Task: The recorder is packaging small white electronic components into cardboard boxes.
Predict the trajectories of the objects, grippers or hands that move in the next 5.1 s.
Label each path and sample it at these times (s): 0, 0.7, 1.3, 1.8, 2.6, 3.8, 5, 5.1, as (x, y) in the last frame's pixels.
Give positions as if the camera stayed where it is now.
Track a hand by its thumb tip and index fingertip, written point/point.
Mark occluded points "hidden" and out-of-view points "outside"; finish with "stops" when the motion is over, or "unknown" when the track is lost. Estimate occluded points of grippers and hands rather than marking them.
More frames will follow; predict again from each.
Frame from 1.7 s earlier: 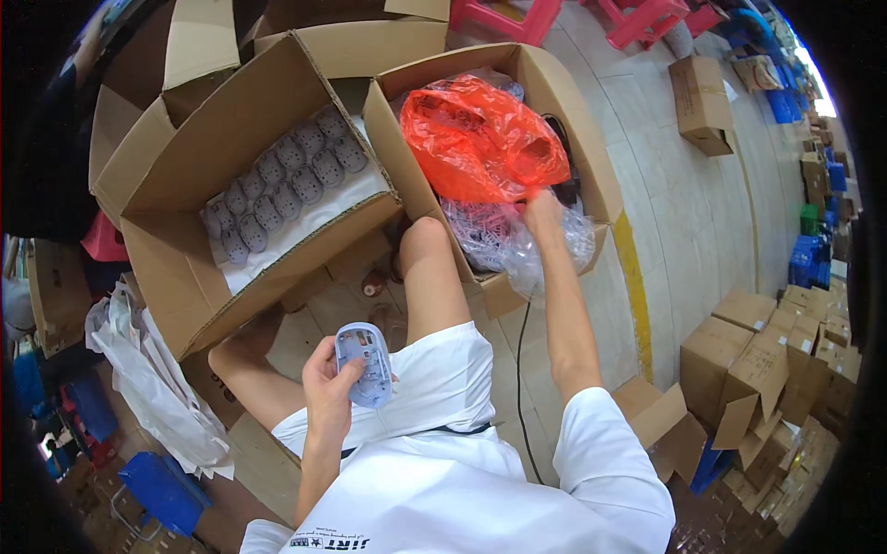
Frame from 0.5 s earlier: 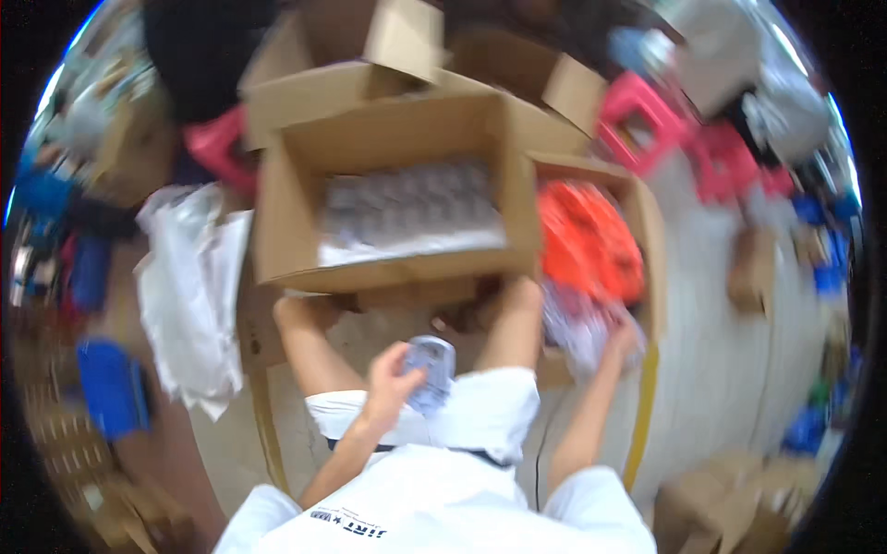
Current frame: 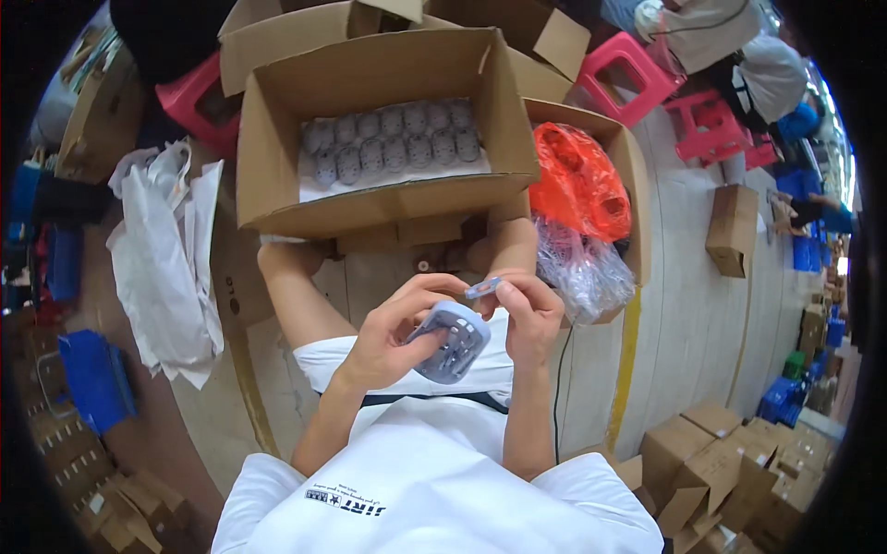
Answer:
pale blue mouse shell: (452, 342) (372, 305) (396, 307) (404, 301) (458, 287) (434, 295) (400, 298) (396, 292)
small gray button piece: (484, 288) (457, 290) (416, 302) (415, 308) hidden hidden hidden hidden
small gray button piece: hidden hidden hidden hidden hidden (557, 265) (472, 310) (479, 307)
left hand: (448, 335)/(460, 304) (380, 311)/(370, 272) (407, 338)/(398, 275) (410, 338)/(405, 274) (442, 302)/(442, 272) (426, 308)/(424, 275) (424, 307)/(407, 270) (414, 296)/(403, 262)
right hand: (499, 290)/(494, 284) (469, 312)/(475, 296) (437, 318)/(430, 312) (431, 327)/(420, 317) (571, 219)/(570, 214) (565, 261)/(560, 258) (473, 297)/(483, 302) (481, 292)/(489, 296)

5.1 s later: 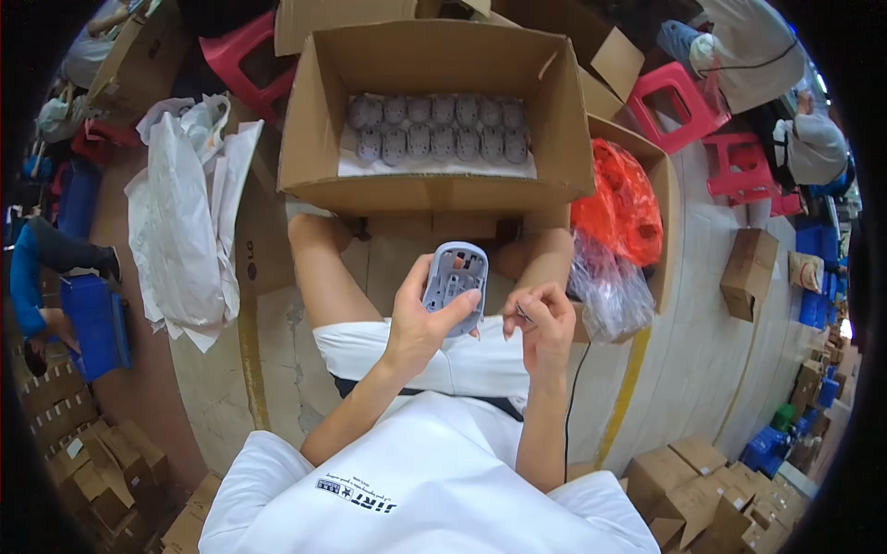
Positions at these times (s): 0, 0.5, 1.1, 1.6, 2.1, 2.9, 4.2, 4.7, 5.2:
pale blue mouse shell: (456, 287) (368, 97) (366, 149) stops
pale blue mouse shell: hidden hidden hidden hidden hidden hidden (641, 211) (647, 188) (528, 243)
red plastic bag: (619, 202) (619, 202) (619, 202) (619, 202) (619, 202) (619, 202) (593, 231) (614, 207) (614, 217)
small gray button piece: (524, 313) (556, 279) hidden hidden hidden hidden hidden hidden (585, 253)
left hand: (467, 292)/(458, 256) (364, 83)/(368, 96) (365, 143)/(361, 132) (347, 178)/(363, 155) (395, 173)/(413, 152) (483, 168)/(494, 159) (598, 231)/(584, 224) (621, 224)/(621, 206) (546, 235)/(538, 214)
right hand: (528, 298)/(535, 303) (561, 268)/(564, 272) (558, 268)/(561, 275) (559, 269)/(562, 276) (560, 268)/(563, 275) (558, 270)/(562, 275) (649, 212)/(648, 215) (659, 195)/(654, 194) (591, 248)/(581, 237)

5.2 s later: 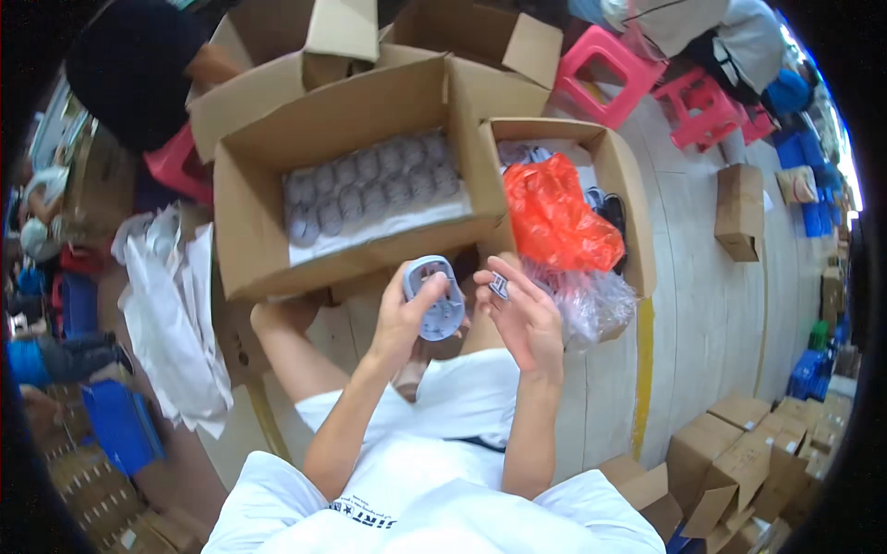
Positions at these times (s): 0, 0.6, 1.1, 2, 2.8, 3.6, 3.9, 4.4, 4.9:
pale blue mouse shell: (434, 296) (351, 386) (365, 381) (370, 387) (361, 374) (383, 365) (402, 352) (422, 346) (420, 349)
small gray button piece: (499, 287) (385, 377) (381, 379) hidden hidden hidden hidden hidden hidden
left hand: (446, 285)/(441, 260) (308, 370)/(358, 353) (372, 385)/(368, 357) (378, 387)/(373, 367) (360, 370)/(357, 351) (392, 363)/(388, 342) (411, 344)/(405, 325) (435, 341)/(428, 323) (423, 367)/(427, 323)
right hand: (505, 280)/(490, 272) (398, 381)/(393, 371) (391, 385)/(392, 387) (391, 386)/(392, 377) (393, 384)/(386, 372) (411, 369)/(402, 377) (560, 283)/(560, 280) (553, 286)/(555, 285) (569, 277)/(573, 276)

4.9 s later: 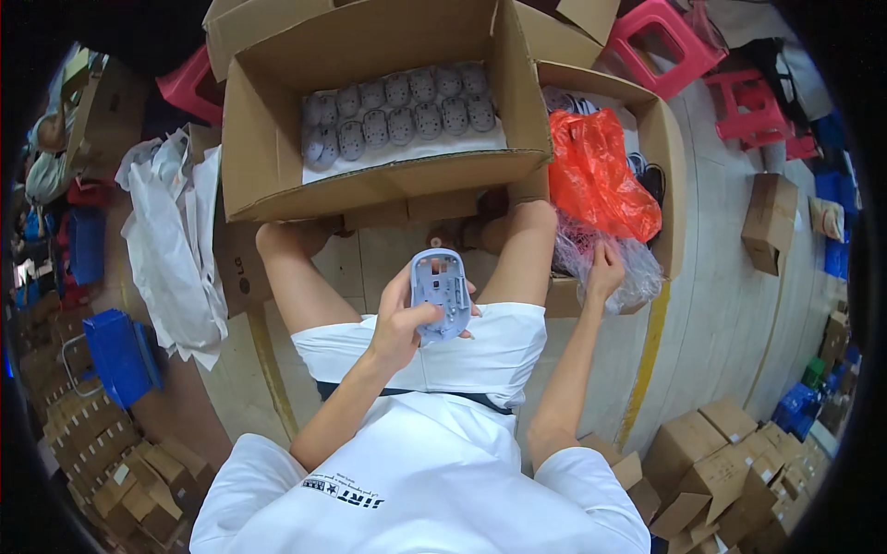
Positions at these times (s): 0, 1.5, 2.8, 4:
pale blue mouse shell: (439, 294) (454, 264) (418, 287) (330, 332)
left hand: (441, 314)/(451, 265) (455, 283)/(464, 242) (427, 306)/(431, 256) (347, 330)/(337, 298)
right hand: (600, 243)/(604, 242) (591, 142)/(590, 144) (536, 215)/(540, 191) (416, 335)/(406, 311)

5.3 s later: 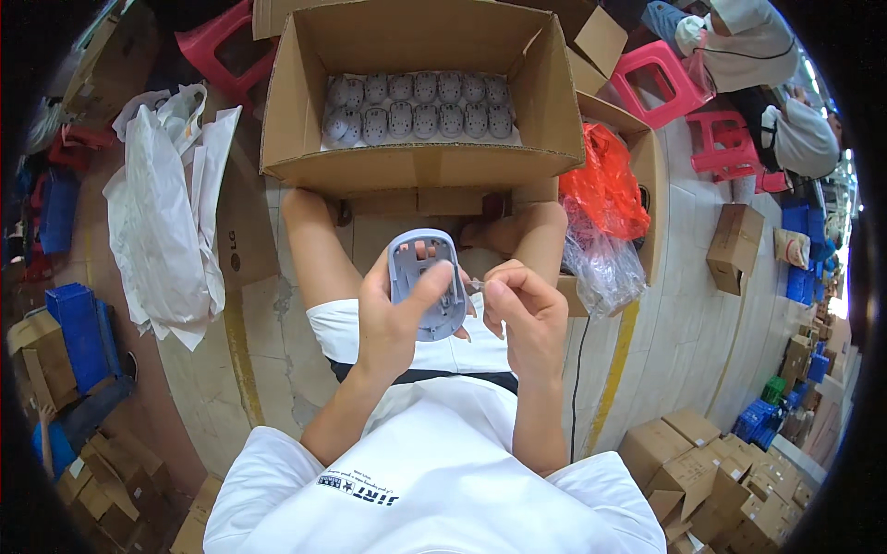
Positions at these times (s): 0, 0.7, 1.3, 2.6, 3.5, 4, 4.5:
pale blue mouse shell: (427, 284) (461, 278) (467, 282) (480, 283) (478, 290) (481, 287) (438, 258)
left hand: (444, 269)/(439, 247) (405, 256)/(461, 237) (415, 268)/(464, 244) (469, 297)/(473, 255) (466, 300)/(466, 260) (468, 298)/(469, 258) (432, 260)/(432, 229)
right hand: (492, 289)/(488, 291) (488, 291)/(486, 292) (493, 296)/(497, 297) (479, 300)/(484, 305) (479, 299)/(493, 269) (483, 296)/(497, 267) (543, 237)/(534, 232)

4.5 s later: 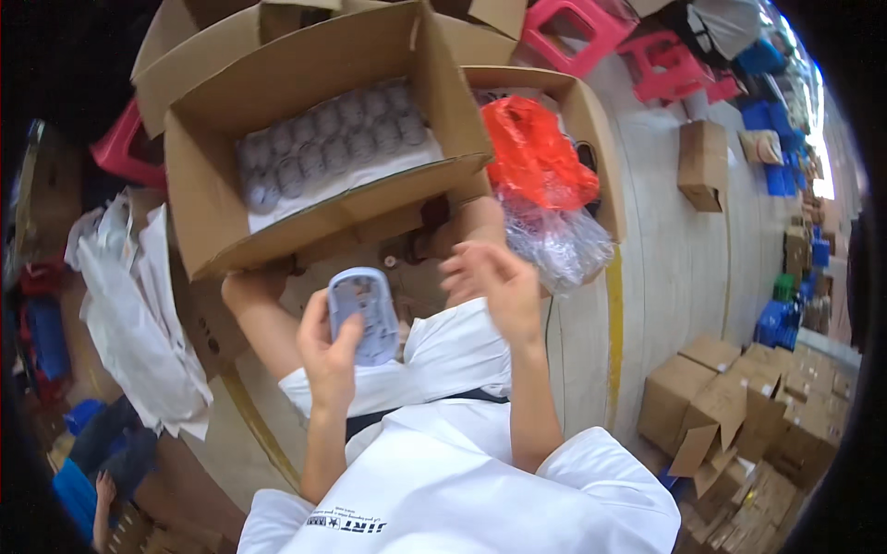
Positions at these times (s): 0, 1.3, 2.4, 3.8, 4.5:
pale blue mouse shell: (363, 317) (443, 283) (425, 300) (402, 337) (409, 337)
clear plastic bag of parts: (559, 241) (543, 242) (556, 241) (530, 281) (530, 281)
left hand: (358, 322)/(350, 291) (433, 286)/(434, 257) (419, 300)/(416, 272) (405, 378)/(389, 302) (413, 355)/(402, 304)
right hand: (468, 258)/(459, 254) (559, 228)/(557, 227) (582, 221)/(579, 217) (433, 358)/(407, 349) (427, 328)/(413, 324)

